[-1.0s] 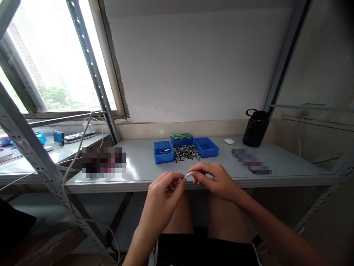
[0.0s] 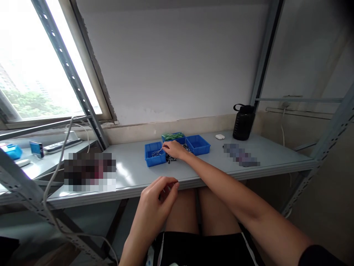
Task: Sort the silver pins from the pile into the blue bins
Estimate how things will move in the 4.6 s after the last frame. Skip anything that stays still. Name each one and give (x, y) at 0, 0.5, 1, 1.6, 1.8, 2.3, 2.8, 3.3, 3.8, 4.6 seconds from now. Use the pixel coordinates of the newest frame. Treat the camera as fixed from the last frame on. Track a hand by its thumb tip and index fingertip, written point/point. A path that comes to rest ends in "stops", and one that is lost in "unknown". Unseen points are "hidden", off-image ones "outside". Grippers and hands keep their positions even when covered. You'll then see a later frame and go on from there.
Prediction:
dark metal pin: hidden hidden hidden hidden (185, 157) (208, 184) (212, 194) (212, 196) (210, 195) (206, 196)
left hand: (175, 186)/(178, 188) (178, 188)/(181, 191) (183, 192)/(186, 195) (185, 188)/(189, 191) (194, 186)/(198, 188) (205, 191)/(208, 189) (210, 199)/(211, 203) (207, 199)/(212, 204) (210, 202)/(211, 204) (202, 200)/(205, 202)
right hand: (161, 151)/(161, 149) (161, 150)/(162, 147) (174, 159)/(174, 156) (172, 157)/(172, 155) (186, 158)/(185, 159) (211, 178)/(205, 176) (213, 194)/(212, 194) (217, 200)/(210, 197) (211, 204)/(210, 205) (217, 207)/(209, 196)

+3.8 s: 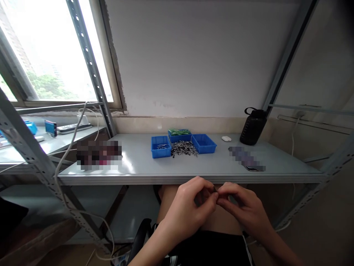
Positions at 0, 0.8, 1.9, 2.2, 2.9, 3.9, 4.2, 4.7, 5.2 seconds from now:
left hand: (215, 196)/(216, 198) (207, 193)/(210, 195) (215, 199)/(218, 200) (216, 199)/(219, 196) (211, 196)/(214, 198) (210, 194)/(214, 196) stops
right hand: (216, 199)/(215, 199) (222, 203)/(215, 191) (224, 199)/(218, 196) (228, 196)/(221, 193) (224, 196)/(218, 195) (227, 202)/(221, 199) (227, 200)/(221, 197) (227, 202)/(223, 200) (228, 202)/(225, 203)

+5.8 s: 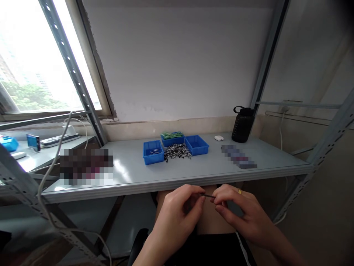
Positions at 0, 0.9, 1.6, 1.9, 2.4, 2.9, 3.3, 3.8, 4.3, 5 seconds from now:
right hand: (218, 208)/(216, 209) (219, 207)/(215, 205) (219, 203)/(216, 203) (220, 204)/(216, 202) (219, 205)/(215, 204) (220, 205)/(216, 203) (220, 205)/(216, 204) (219, 205)/(214, 205) (220, 205)/(214, 202) (219, 204)/(213, 200)

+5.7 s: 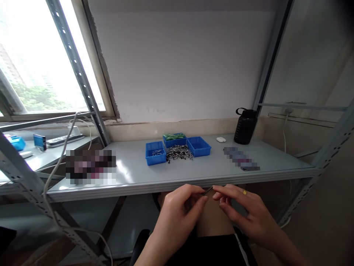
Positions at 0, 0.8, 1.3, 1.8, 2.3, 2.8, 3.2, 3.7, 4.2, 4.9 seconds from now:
dark metal pin: (209, 190) (211, 194) (212, 197) (212, 199) (211, 200) (211, 202) (211, 204) (211, 198) (213, 200) (209, 200)
left hand: (204, 198)/(206, 198) (204, 199)/(208, 200) (204, 200)/(209, 202) (205, 204)/(209, 203) (208, 203)/(212, 202) (210, 211)/(211, 186) (211, 208)/(214, 192) (205, 201)/(209, 202) (205, 200)/(209, 205) (203, 200)/(207, 206)
right hand: (222, 206)/(211, 191) (223, 203)/(214, 192) (219, 202)/(212, 200) (218, 203)/(212, 203) (217, 206)/(211, 207) (219, 212)/(205, 205) (219, 208)/(212, 207) (223, 204)/(217, 202) (222, 205)/(215, 203) (219, 214)/(213, 207)

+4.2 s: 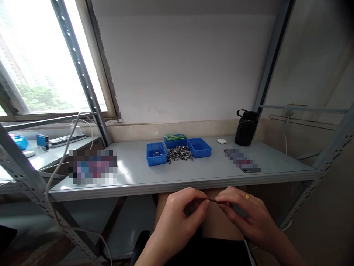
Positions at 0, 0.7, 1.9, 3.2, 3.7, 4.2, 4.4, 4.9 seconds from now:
dark metal pin: (214, 201) (210, 201) (208, 187) (209, 193) stops
left hand: (206, 201)/(210, 206) (203, 200)/(208, 207) (206, 200)/(207, 197) (200, 198)/(204, 199) (200, 198)/(205, 197) stops
right hand: (223, 206)/(216, 204) (220, 215)/(214, 208) (237, 234)/(207, 195) (233, 225)/(210, 189) (232, 222)/(211, 187) (229, 226)/(210, 191) (228, 226)/(210, 190) (223, 218)/(209, 191)

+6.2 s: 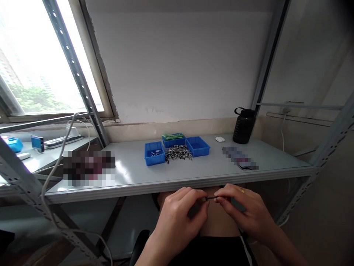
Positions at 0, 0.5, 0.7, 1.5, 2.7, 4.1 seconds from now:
left hand: (203, 204)/(209, 202) (202, 203)/(207, 200) (201, 203)/(206, 199) (196, 200)/(200, 200) (206, 261)/(214, 224) (212, 207)/(216, 208)
right hand: (220, 201)/(215, 200) (219, 200)/(216, 202) (219, 200)/(215, 201) (185, 161)/(185, 158) (178, 167)/(177, 169) (222, 201)/(220, 200)

